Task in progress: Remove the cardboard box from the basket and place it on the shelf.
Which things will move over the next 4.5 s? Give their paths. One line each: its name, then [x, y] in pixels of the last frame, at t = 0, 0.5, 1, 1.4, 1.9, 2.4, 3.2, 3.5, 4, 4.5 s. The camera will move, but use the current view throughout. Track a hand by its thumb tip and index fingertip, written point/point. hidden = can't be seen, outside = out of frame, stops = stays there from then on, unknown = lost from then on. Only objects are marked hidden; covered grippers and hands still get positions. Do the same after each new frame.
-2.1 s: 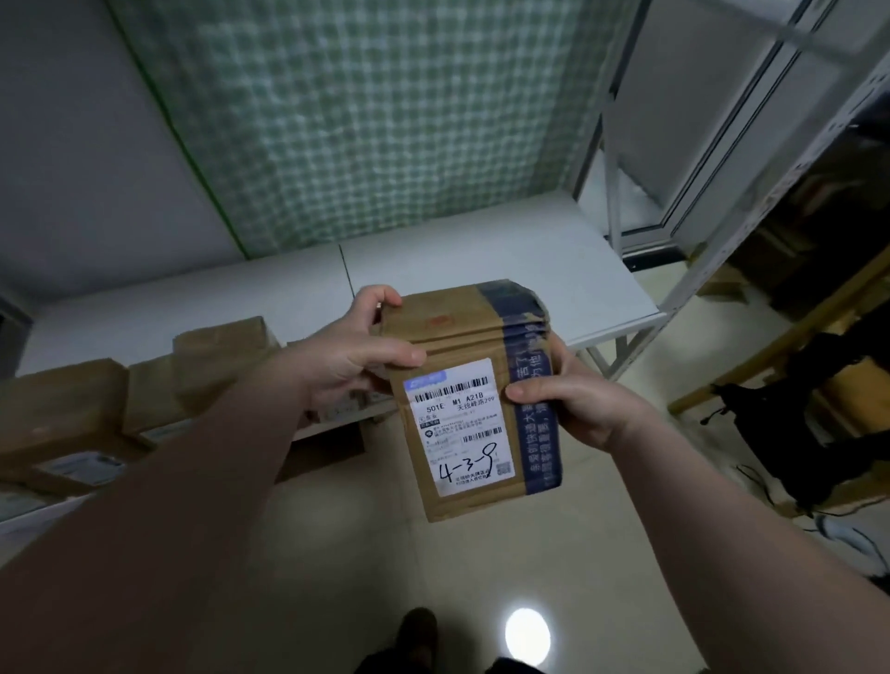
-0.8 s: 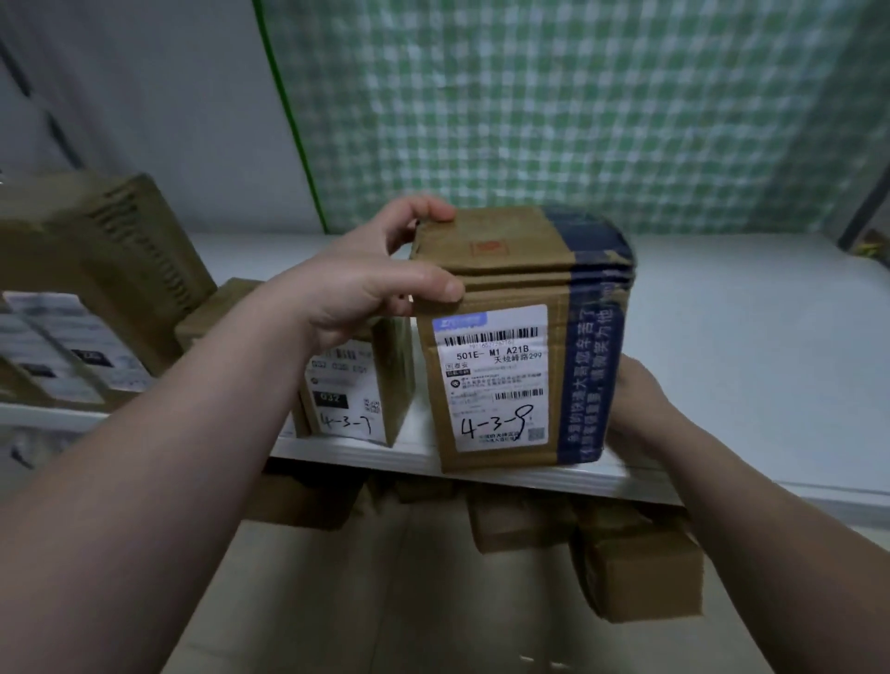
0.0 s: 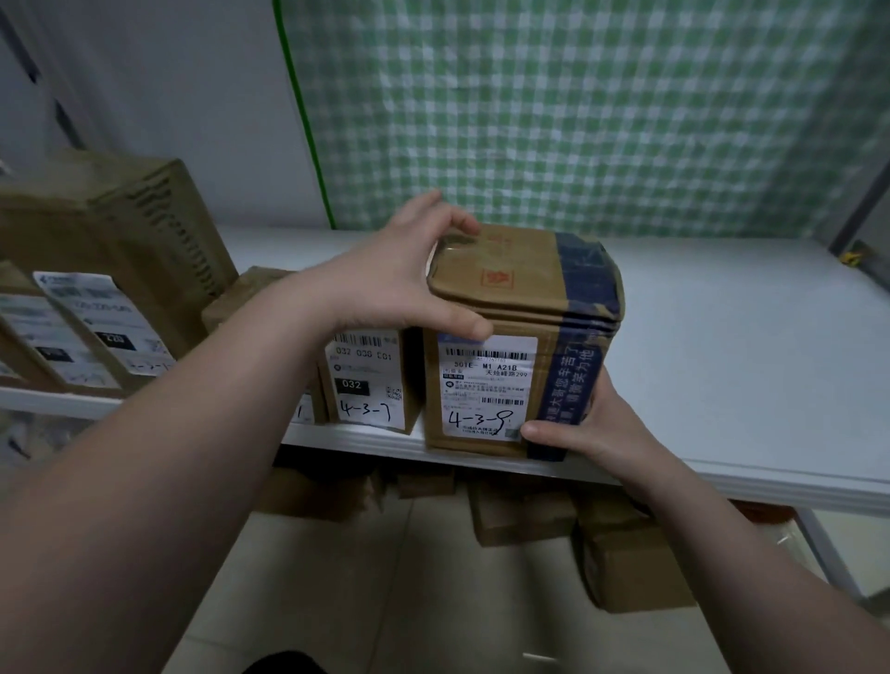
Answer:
cardboard box with blue tape (4-3-9): [520, 343] [511, 333] [513, 329] [511, 325] stops
left hand: [492, 330]/[486, 230] [456, 519]/[466, 465] [446, 537]/[454, 458] [445, 534]/[453, 453] [443, 544]/[458, 457] [443, 488]/[453, 453] unknown
right hand: [514, 432]/[547, 342] [498, 450]/[544, 376] [496, 442]/[556, 366] [492, 433]/[553, 361] [489, 431]/[552, 365] [502, 453]/[550, 389] outside unknown

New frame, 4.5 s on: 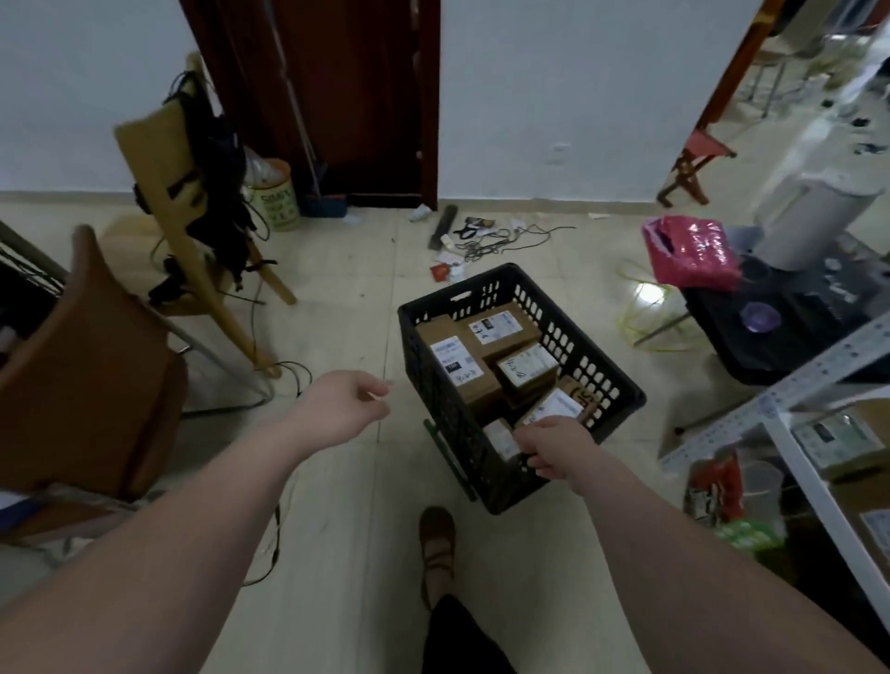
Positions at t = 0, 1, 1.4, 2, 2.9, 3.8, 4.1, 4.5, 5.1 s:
tall cardboard box (4-2-11): [456, 361] [456, 361] [455, 362] [491, 291] [672, 212] outside hidden hidden hidden
left hand: [390, 403]/[389, 388] [438, 315]/[439, 313] [440, 329]/[428, 327] [483, 234]/[486, 234] [631, 222]/[655, 224] outside unknown
right hand: [515, 430]/[519, 436] [491, 382]/[503, 397] [497, 369]/[489, 379] [529, 326]/[511, 323] [645, 252]/[654, 294] outside unknown

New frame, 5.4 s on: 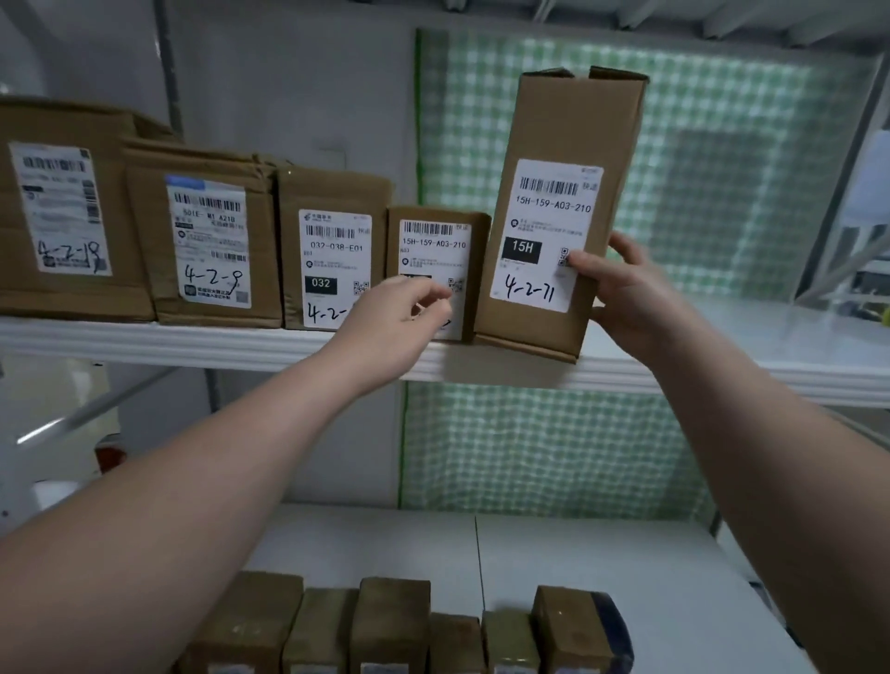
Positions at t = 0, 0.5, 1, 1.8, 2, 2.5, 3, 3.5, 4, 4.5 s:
tall cardboard box (4-2-11): [559, 215] [525, 219] [528, 217] [531, 217] [531, 218] [515, 262] stops
left hand: [445, 296]/[455, 286] [482, 337]/[481, 330] [494, 394]/[513, 333] [492, 384]/[514, 327] [491, 379]/[505, 332] [487, 379]/[489, 370] [395, 530]/[400, 507] unknown
right hand: [560, 260]/[584, 235] [546, 316]/[553, 258] [542, 333]/[549, 272] [536, 340]/[541, 274] [531, 338]/[544, 273] [597, 301]/[589, 307] [409, 511]/[405, 507] outside unknown

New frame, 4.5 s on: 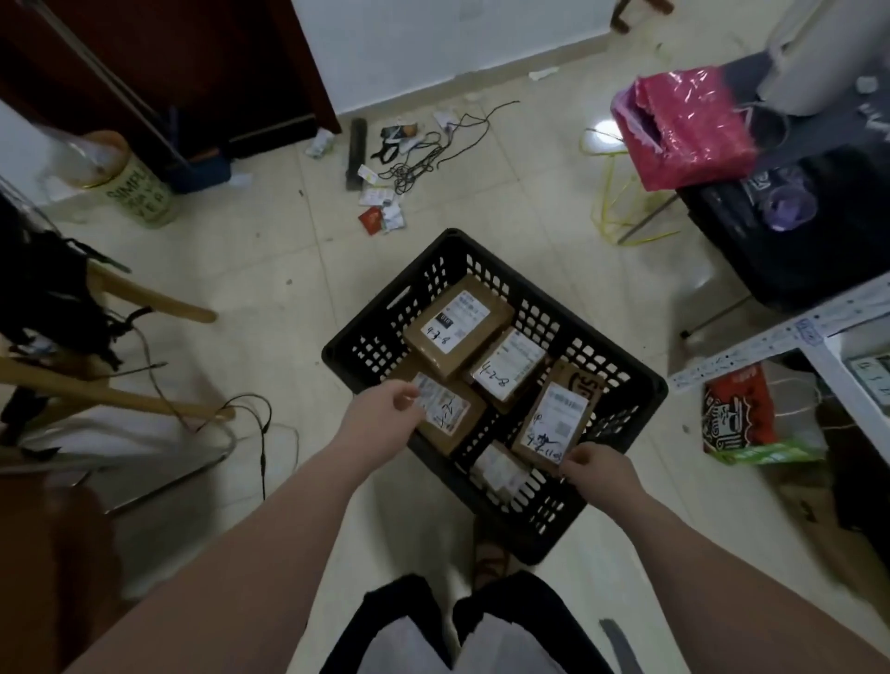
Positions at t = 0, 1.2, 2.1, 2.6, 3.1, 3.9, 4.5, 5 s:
flat cardboard box (4-3-8): [456, 324] [462, 324] [459, 328] [458, 335] [505, 270] [631, 250] hidden hidden
small cardboard box with white label (4-2-8): [506, 366] [508, 355] [507, 357] [517, 369] [603, 326] [864, 544] hidden hidden
left hand: [421, 405]/[420, 391] [439, 328]/[438, 325] [443, 338]/[429, 315] [435, 337]/[424, 325] [462, 264]/[464, 265] [501, 178]/[547, 183] unknown
right hand: [562, 460]/[562, 468] [495, 369]/[514, 374] [500, 361]/[511, 377] [513, 382]/[530, 393] [606, 357]/[594, 347] [874, 671]/[818, 551] unknown

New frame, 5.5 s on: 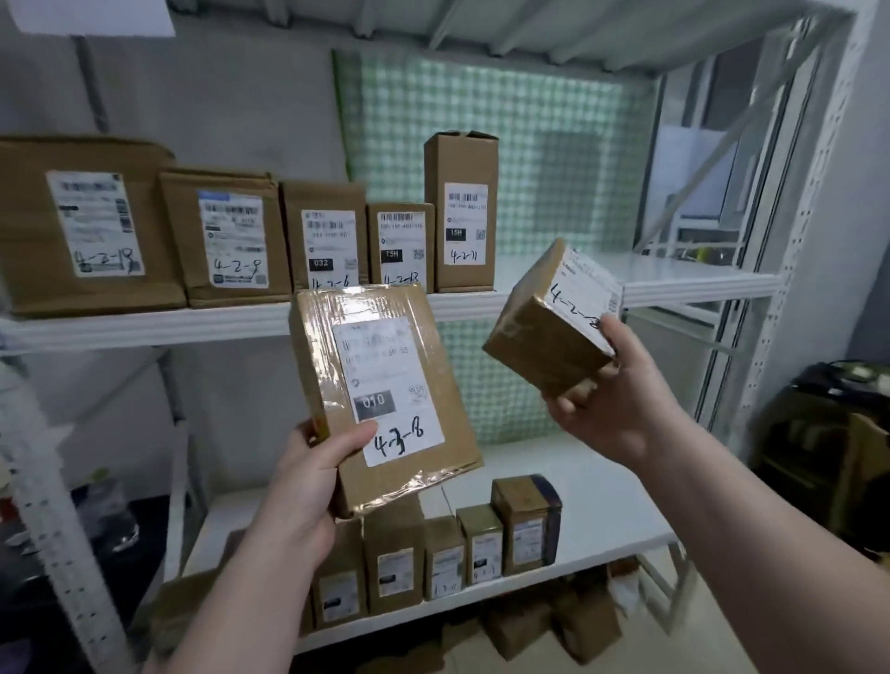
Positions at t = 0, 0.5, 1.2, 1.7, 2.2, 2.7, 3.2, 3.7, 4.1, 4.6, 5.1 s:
flat cardboard box (4-3-8): [385, 396] [424, 298] [465, 300] [460, 291] [463, 288] [535, 341] [604, 423] [609, 484] [587, 499] stops
small cardboard box with white label (4-2-8): [556, 317] [557, 237] [524, 254] [512, 254] [513, 253] [513, 253] hidden hidden hidden hidden hidden
left hand: [379, 425]/[357, 410] [422, 330]/[393, 315] [475, 331]/[432, 321] [474, 319]/[424, 310] [471, 321]/[429, 307] [517, 372]/[481, 352] [567, 446]/[541, 428] [563, 512]/[555, 508] [566, 558]/[564, 557] [568, 570]/[558, 554] [562, 568]/[559, 557]
right hand: [592, 315]/[562, 338] [552, 269]/[548, 265] [533, 273]/[531, 255] [520, 278]/[535, 252] [529, 270]/[546, 251] [544, 347]/[529, 340] [608, 437]/[597, 424] [612, 509]/[610, 486] [601, 529]/[583, 507] [598, 551]/[586, 530] [594, 546]/[583, 530]

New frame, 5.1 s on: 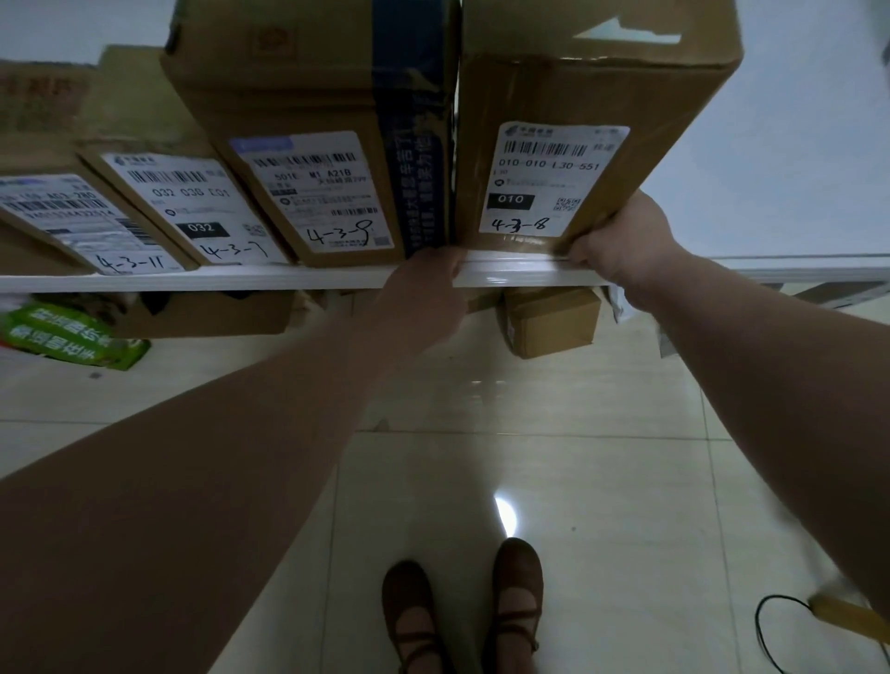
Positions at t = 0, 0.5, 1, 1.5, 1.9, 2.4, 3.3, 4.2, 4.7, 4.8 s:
flat cardboard box (4-3-8): [584, 125] [578, 105] [585, 112] [582, 114] [574, 121] [574, 121] hidden hidden hidden hidden
left hand: [447, 292]/[464, 260] [430, 268]/[449, 258] [403, 254]/[425, 239] [402, 250]/[413, 222] [343, 315]/[357, 303] outside unknown
right hand: [571, 255]/[573, 208] [562, 244]/[592, 167] [585, 233]/[578, 163] [585, 234]/[583, 159] [519, 354]/[525, 329] outside unknown

